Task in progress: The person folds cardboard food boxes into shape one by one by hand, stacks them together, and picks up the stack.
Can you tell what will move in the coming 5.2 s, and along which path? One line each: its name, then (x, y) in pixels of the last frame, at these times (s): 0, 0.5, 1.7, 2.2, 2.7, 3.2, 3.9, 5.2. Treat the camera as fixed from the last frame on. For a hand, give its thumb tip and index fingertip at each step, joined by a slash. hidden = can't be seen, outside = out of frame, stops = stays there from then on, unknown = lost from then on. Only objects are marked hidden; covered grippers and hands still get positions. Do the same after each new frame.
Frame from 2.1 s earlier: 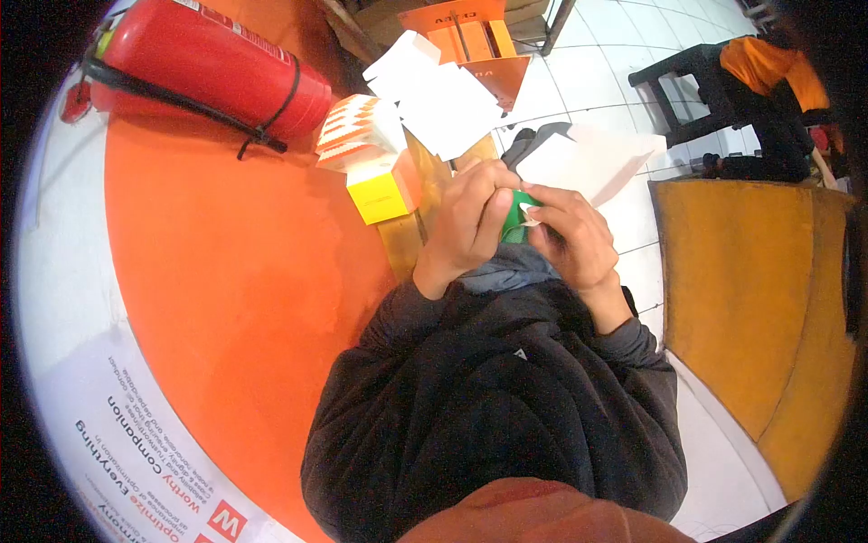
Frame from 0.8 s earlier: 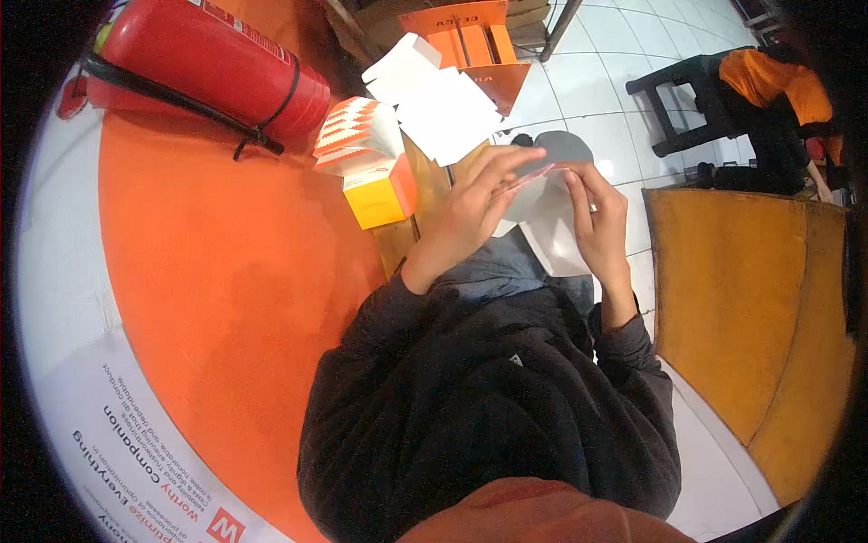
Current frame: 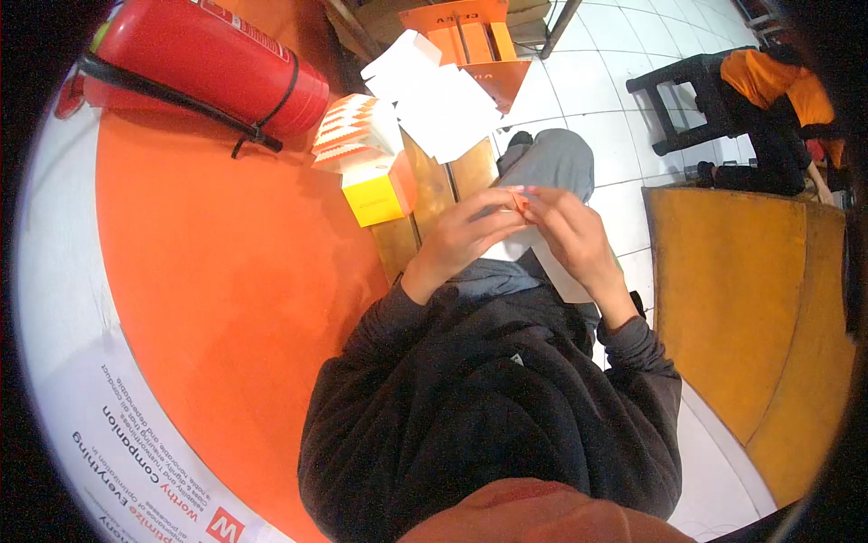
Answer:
printed cardboard food box: (536, 238) (535, 242) (546, 191) (548, 197) (549, 197) (529, 198) (527, 223) (485, 221)
left hand: (516, 234)/(521, 219) (515, 230)/(510, 217) (475, 159)/(471, 161) (541, 216)/(535, 182) (508, 202)/(515, 193) (508, 233)/(517, 230) (483, 212)/(496, 151) (461, 215)/(438, 182)
right hand: (535, 222)/(530, 207) (531, 213)/(532, 203) (517, 243)/(513, 228) (563, 197)/(569, 188) (547, 216)/(552, 204) (526, 228)/(532, 212) (616, 184)/(598, 171) (519, 196)/(524, 175)

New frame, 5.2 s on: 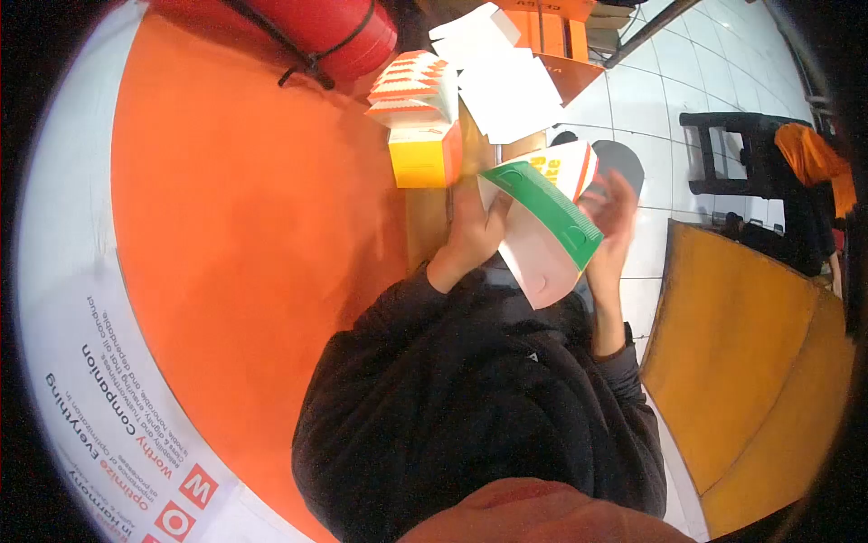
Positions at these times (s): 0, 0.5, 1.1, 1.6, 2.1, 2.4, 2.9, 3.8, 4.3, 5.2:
printed cardboard food box: (542, 217) (429, 181) (417, 115) hidden hidden hidden hidden hidden hidden hidden
printed cardboard food box: (502, 79) (502, 79) (502, 79) (502, 79) (496, 83) (492, 84) (502, 83) (587, 109) (511, 102) (484, 203)
stack of folded food boxes: (420, 122) (420, 122) (412, 95) (423, 92) (427, 118) stops
left hand: (519, 205)/(504, 165) (365, 196)/(373, 177) (452, 143)/(420, 108) (455, 151)/(420, 120) (536, 144)/(542, 117) (526, 123)/(529, 117) (516, 104)/(519, 99) (591, 180)/(594, 138) (555, 171)/(551, 159) (553, 190)/(539, 155)
right hand: (582, 203)/(591, 183) (490, 179)/(482, 160) (449, 96)/(447, 81) (543, 92)/(546, 71) (543, 99)/(545, 84) (545, 105)/(545, 90) (551, 116)/(557, 99) (638, 162)/(638, 147) (601, 206)/(614, 192) (596, 232)/(610, 223)

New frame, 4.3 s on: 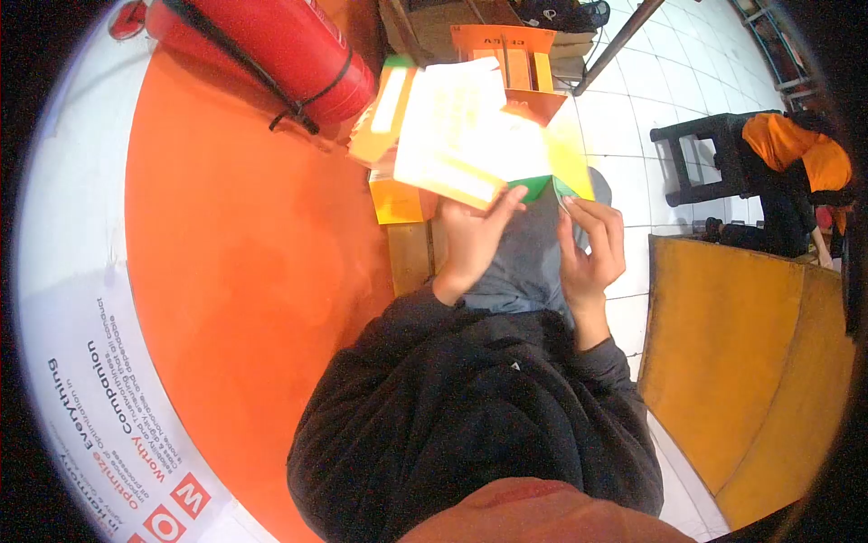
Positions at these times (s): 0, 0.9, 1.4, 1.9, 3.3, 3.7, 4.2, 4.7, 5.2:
printed cardboard food box: (475, 136) (458, 228) (448, 233) (458, 259) (628, 227) (626, 236) (570, 217) (569, 206) (578, 227)
left hand: (513, 191)/(510, 182) (513, 209)/(500, 180) (498, 189)/(477, 158) (497, 183)/(472, 150) (577, 258)/(601, 212) (590, 240)/(607, 225) (583, 268)/(617, 258) (575, 247)/(593, 241) (585, 272)/(587, 263)
right hand: (557, 217)/(565, 201) (553, 240)/(563, 228) (554, 238)/(564, 229) (552, 242)/(549, 215) (592, 241)/(605, 222) (596, 253)/(601, 240) (594, 282)/(594, 271) (597, 265)/(601, 255) (589, 272)/(596, 258)

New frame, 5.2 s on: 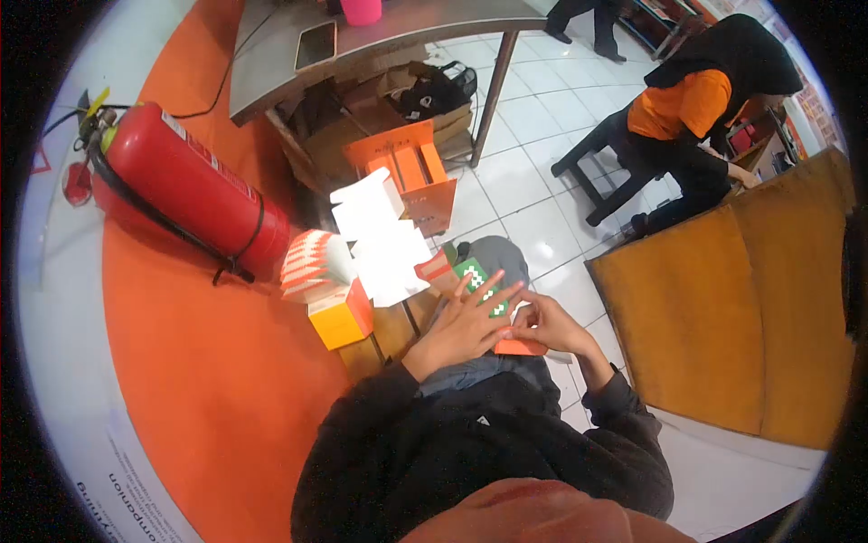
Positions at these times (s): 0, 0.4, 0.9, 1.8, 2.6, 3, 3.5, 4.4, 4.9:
printed cardboard food box: (486, 299) (494, 296) (489, 335) (461, 312) (451, 310) (481, 291) (492, 283) (491, 307) (491, 312)
left hand: (507, 332)/(507, 324) (470, 294)/(471, 289) (508, 327)/(505, 313) (450, 304)/(441, 282) (491, 309)/(461, 278) (478, 283)/(468, 260) (413, 268)/(430, 274) (452, 326)/(453, 324) (467, 352)/(471, 347)
right hand: (510, 331)/(513, 316) (542, 301)/(545, 294) (511, 307)/(520, 314) (485, 319)/(491, 303) (498, 316)/(495, 298) (514, 318)/(498, 293) (532, 292)/(525, 283) (473, 336)/(478, 325) (481, 351)/(474, 330)

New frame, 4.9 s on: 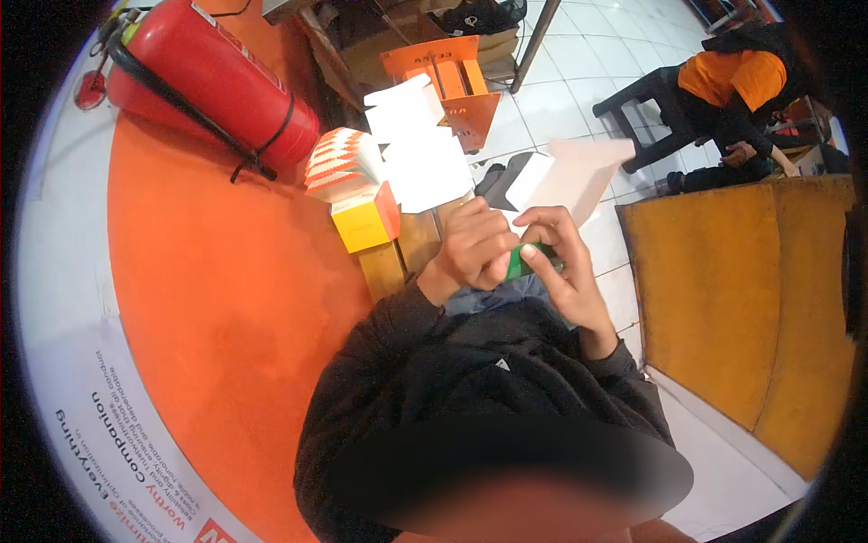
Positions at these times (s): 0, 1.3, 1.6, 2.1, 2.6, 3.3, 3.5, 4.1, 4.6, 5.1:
printed cardboard food box: (542, 210) (518, 247) (519, 252) (515, 250) (516, 245) (530, 191) (538, 187) (543, 196) (546, 182) (558, 153)
left hand: (512, 252)/(516, 247) (507, 232)/(506, 218) (501, 235)/(497, 224) (499, 239)/(493, 231) (489, 230)/(490, 214) (476, 174)/(473, 169) (499, 216)/(492, 192) (536, 211)/(527, 188) (512, 199)/(521, 193) (502, 165)/(508, 169)
right hand: (527, 253)/(522, 227) (519, 219)/(522, 211) (515, 223)/(518, 217) (513, 224)/(514, 222) (508, 242)/(500, 222) (504, 249)/(494, 231) (530, 220)/(527, 202) (559, 201)/(562, 193) (549, 215)/(553, 200) (522, 183)/(528, 169)

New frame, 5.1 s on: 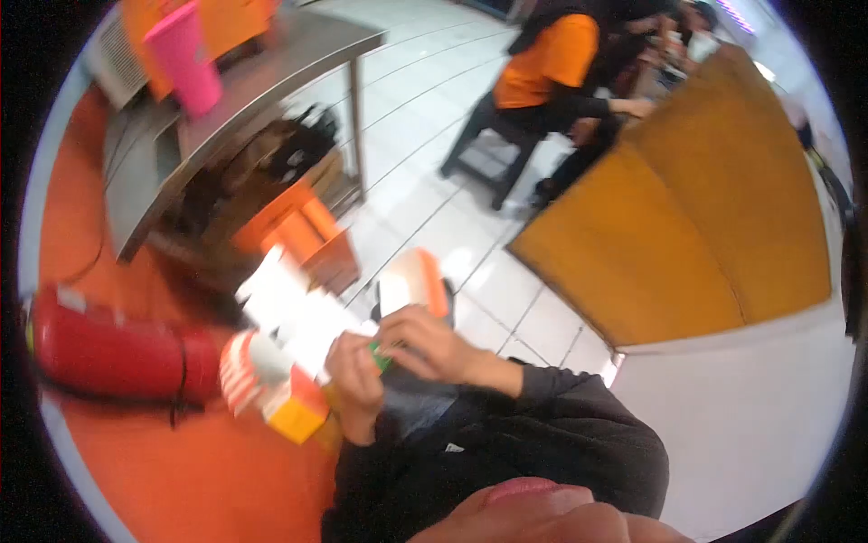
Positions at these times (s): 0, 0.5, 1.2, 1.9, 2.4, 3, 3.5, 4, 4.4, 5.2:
printed cardboard food box: (404, 305) (417, 307) (398, 316) (419, 375) (403, 404) (304, 438) (271, 401) hidden hidden hidden
printed cardboard food box: (298, 312) (298, 312) (298, 312) (298, 312) (298, 312) (298, 312) (298, 312) (306, 321) (273, 340) (315, 446)
stack of folded food boxes: (271, 387) (271, 387) (271, 387) (271, 387) (271, 387) (271, 387) (255, 387) (246, 397) (236, 455) (236, 455)
left hand: (363, 347)/(371, 343) (376, 336)/(379, 336) (384, 339)/(359, 292) (359, 352)/(369, 336) (397, 380)/(370, 339) (281, 459)/(278, 445) (302, 399)/(263, 394) (300, 402)/(266, 400) (306, 368)/(298, 347) (348, 394)/(339, 378)
right hand: (387, 354)/(384, 343) (393, 348)/(394, 335) (394, 360)/(372, 354) (411, 356)/(405, 335) (398, 355)/(377, 357) (330, 402)/(317, 391) (279, 370)/(266, 361) (321, 308)/(329, 294) (359, 371)/(343, 369) (372, 403)/(371, 391)

